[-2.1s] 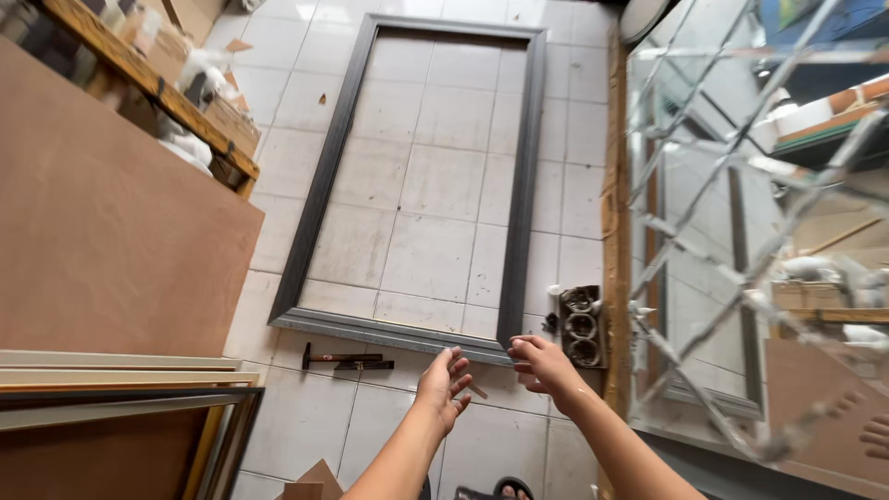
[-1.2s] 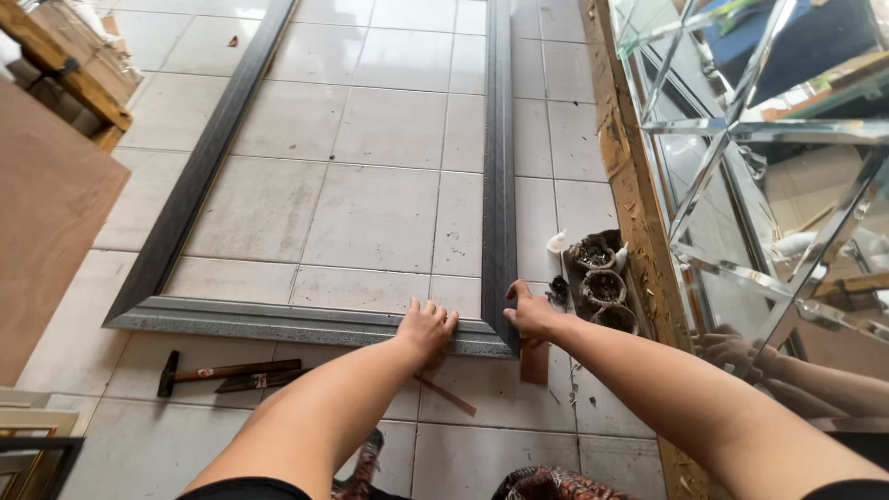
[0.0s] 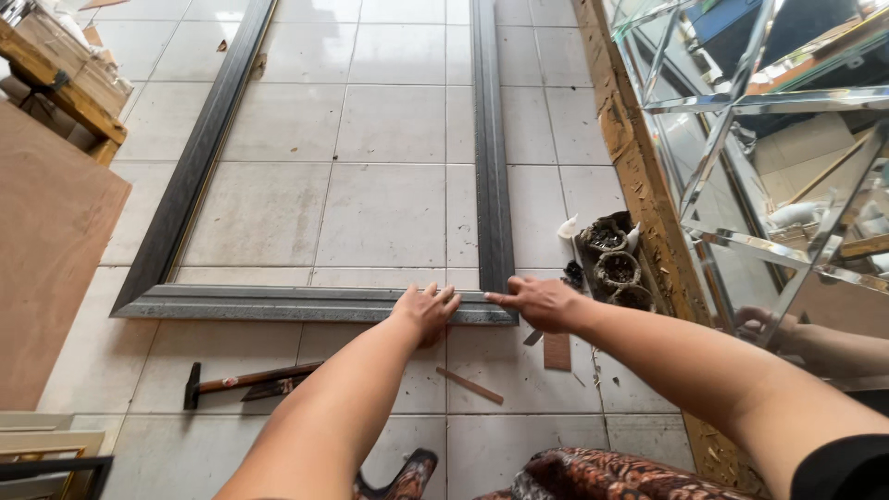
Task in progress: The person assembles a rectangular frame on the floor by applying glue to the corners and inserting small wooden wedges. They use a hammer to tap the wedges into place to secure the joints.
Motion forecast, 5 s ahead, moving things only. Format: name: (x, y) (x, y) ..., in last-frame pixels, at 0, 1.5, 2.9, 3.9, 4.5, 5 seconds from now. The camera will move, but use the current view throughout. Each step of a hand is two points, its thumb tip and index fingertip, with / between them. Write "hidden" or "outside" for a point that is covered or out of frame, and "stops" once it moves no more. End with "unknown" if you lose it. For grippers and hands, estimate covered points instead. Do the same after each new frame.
small white glue bottle: (568, 228) (579, 208) (516, 277) (516, 277) (520, 285) (528, 292)
left hand: (443, 330)/(457, 297) (510, 342)/(497, 294) (494, 355)/(481, 298) stops
right hand: (524, 302)/(490, 297) (559, 220)/(560, 216) (507, 292)/(512, 285) (505, 289)/(516, 291) (512, 296)/(520, 295) (519, 302)/(525, 301)

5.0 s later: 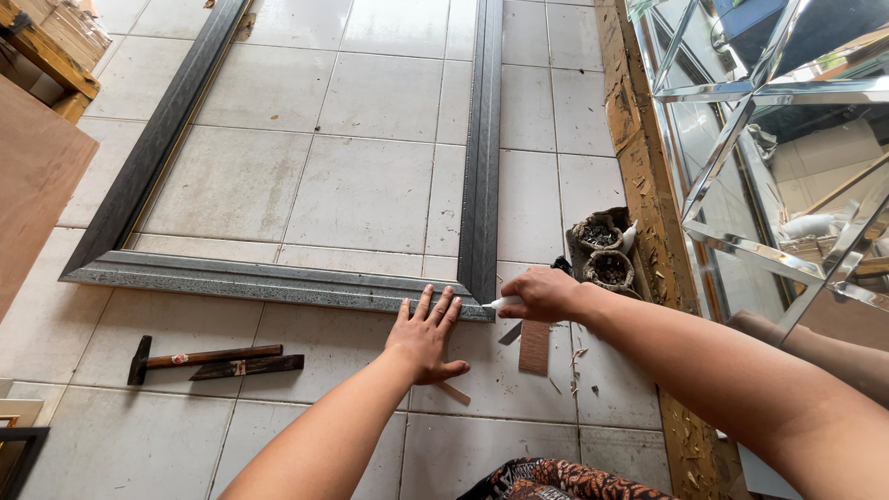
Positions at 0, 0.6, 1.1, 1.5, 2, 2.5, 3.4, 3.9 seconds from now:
small white glue bottle: (506, 303) (514, 310) (525, 264) (537, 244) stops
left hand: (469, 367)/(458, 302) (469, 366)/(458, 302) (475, 347)/(461, 300) (476, 366)/(467, 298) (481, 369)/(469, 294) (489, 350)/(468, 302) (546, 333)/(531, 286) (536, 338)/(524, 294)
right hand: (500, 310)/(508, 309) (512, 318)/(519, 318) (524, 276)/(524, 275) (530, 257)/(531, 246) (534, 249)/(542, 219) (581, 231)/(591, 238) (622, 286)/(626, 293) (621, 267)/(618, 266)

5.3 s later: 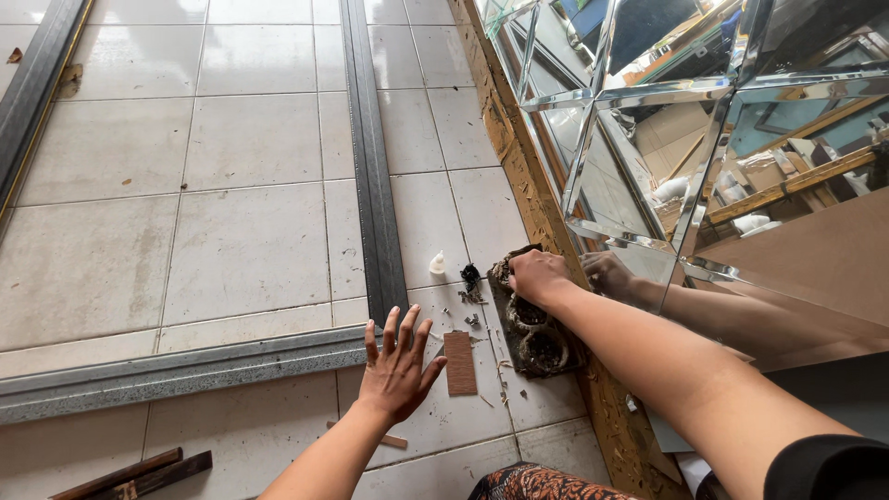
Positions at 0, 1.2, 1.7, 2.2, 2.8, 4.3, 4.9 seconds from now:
wooden-handled hammer: (118, 478) (118, 478) (118, 478) (118, 478) (118, 478) (118, 478) outside
left hand: (444, 360)/(429, 321) (425, 364)/(410, 327) (405, 406)/(390, 355) (411, 428)/(384, 390) (414, 429)/(385, 399) (304, 448)/(283, 429) outside
right hand: (509, 276)/(519, 282) (466, 323)/(472, 317) (424, 313)/(419, 316) (408, 345)/(404, 337) (406, 347)/(403, 338) (298, 348)/(303, 351) outside/(118, 491)

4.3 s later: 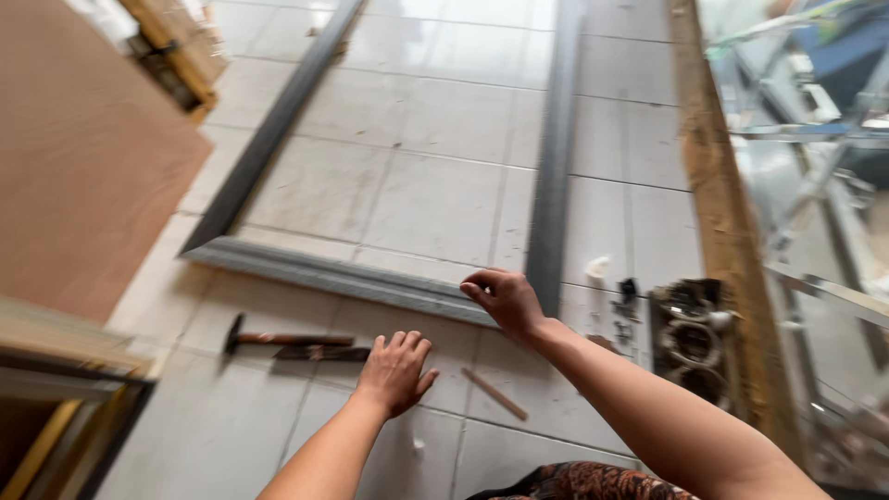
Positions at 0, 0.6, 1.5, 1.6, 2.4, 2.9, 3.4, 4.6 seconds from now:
wooden-handled hammer: (275, 339) (277, 346) (530, 384) stops
left hand: (437, 372)/(425, 350) (283, 437)/(263, 419) (517, 356)/(527, 325) (517, 361)/(529, 327) (529, 374)/(532, 329) (529, 369)/(535, 326) (531, 370)/(537, 325) (530, 359)/(534, 323)
right hand: (463, 286)/(465, 290) (310, 375)/(308, 346) (563, 315)/(552, 308) (565, 311)/(553, 298) (560, 317)/(561, 310) (559, 319)/(549, 314) (559, 321)/(554, 289) (564, 312)/(566, 288)

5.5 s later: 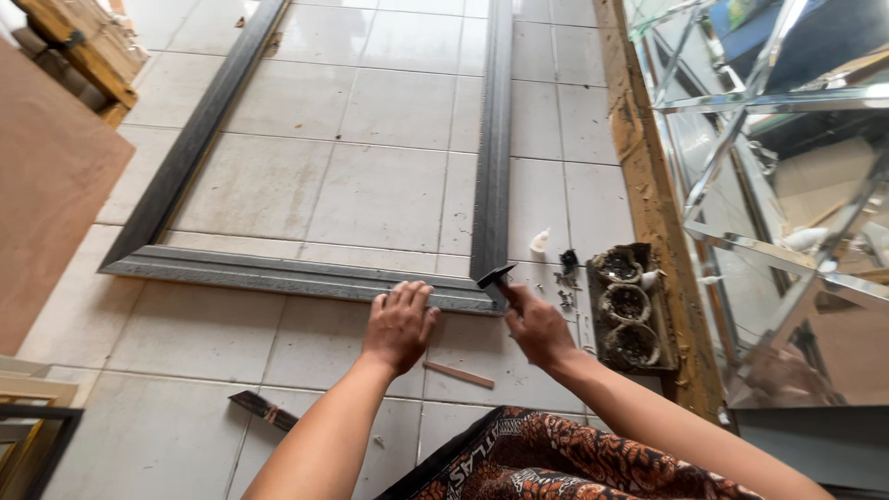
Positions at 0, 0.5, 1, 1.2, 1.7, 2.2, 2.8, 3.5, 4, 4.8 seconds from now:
wooden-handled hammer: (511, 297) (528, 305) (526, 289) (519, 304) (529, 278) (513, 302) (511, 305) (522, 286) (516, 295) (515, 291)
left hand: (435, 309)/(432, 290) (488, 350)/(483, 308) stops
right hand: (508, 312)/(507, 296) (529, 315)/(518, 286) (527, 302)/(517, 269) (523, 317)/(508, 289) (529, 292)/(527, 258) (520, 311)/(505, 284) (516, 315)/(502, 287) (526, 303)/(515, 269) (525, 307)/(509, 278) (523, 307)/(508, 277)

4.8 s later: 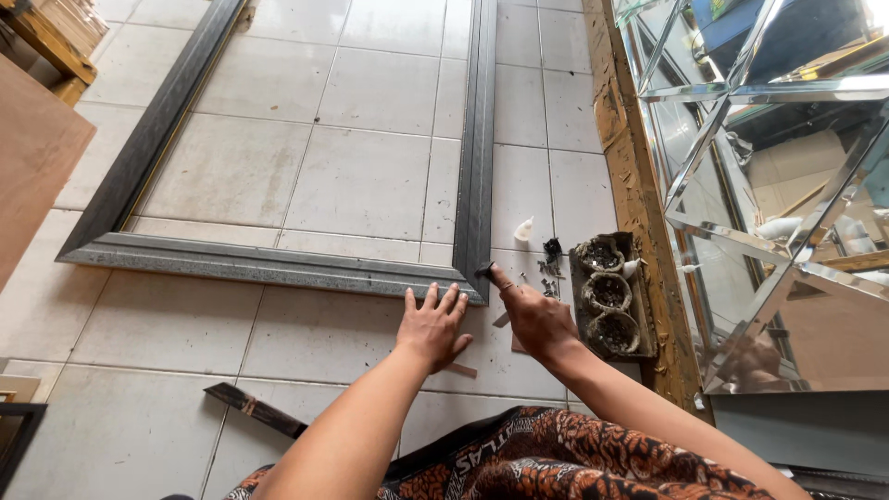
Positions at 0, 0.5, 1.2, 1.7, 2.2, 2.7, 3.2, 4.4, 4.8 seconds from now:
wooden-handled hammer: (499, 282) (504, 309) (525, 366) stops
right hand: (507, 298)/(492, 268) (495, 320)/(501, 333) (557, 285)/(553, 282) (542, 274)/(542, 276) (494, 278)/(494, 271) (491, 283)/(487, 276) (490, 286)/(482, 279) (481, 296)/(479, 291) (483, 292)/(479, 287)

